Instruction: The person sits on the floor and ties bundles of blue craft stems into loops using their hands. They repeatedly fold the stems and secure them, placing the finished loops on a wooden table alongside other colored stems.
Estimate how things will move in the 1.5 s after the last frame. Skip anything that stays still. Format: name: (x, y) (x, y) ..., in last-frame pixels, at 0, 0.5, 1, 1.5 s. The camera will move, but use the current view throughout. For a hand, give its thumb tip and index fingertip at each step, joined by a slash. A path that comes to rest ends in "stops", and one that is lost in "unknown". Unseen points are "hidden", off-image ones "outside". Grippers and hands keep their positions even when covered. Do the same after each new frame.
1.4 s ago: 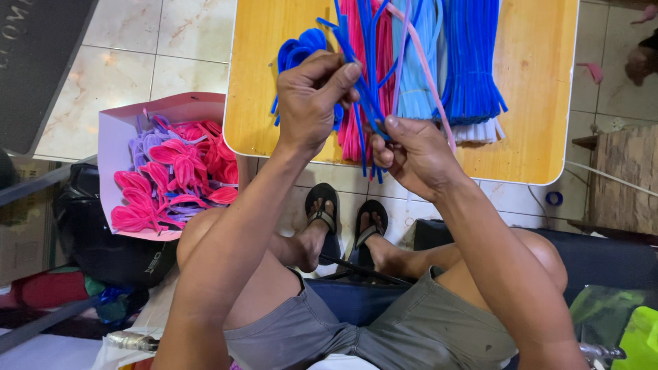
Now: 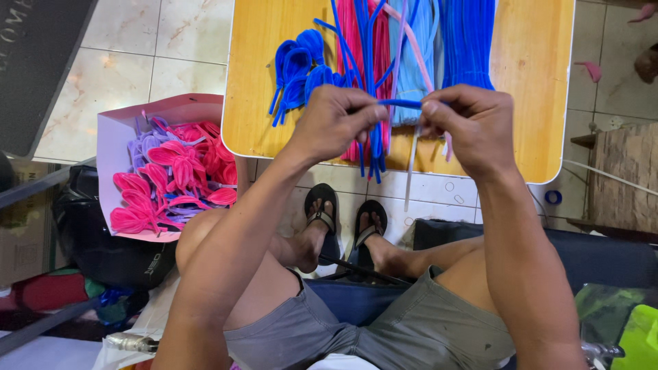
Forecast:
blue chenille craft stem: (400, 103) (375, 103) (368, 112) (363, 98)
left hand: (383, 110)/(383, 122) (370, 81)/(378, 78) (367, 83)/(366, 87) (345, 61)/(328, 54)
right hand: (422, 105)/(423, 101) (384, 118)/(383, 118) (375, 120)/(370, 124) (360, 129)/(359, 123)

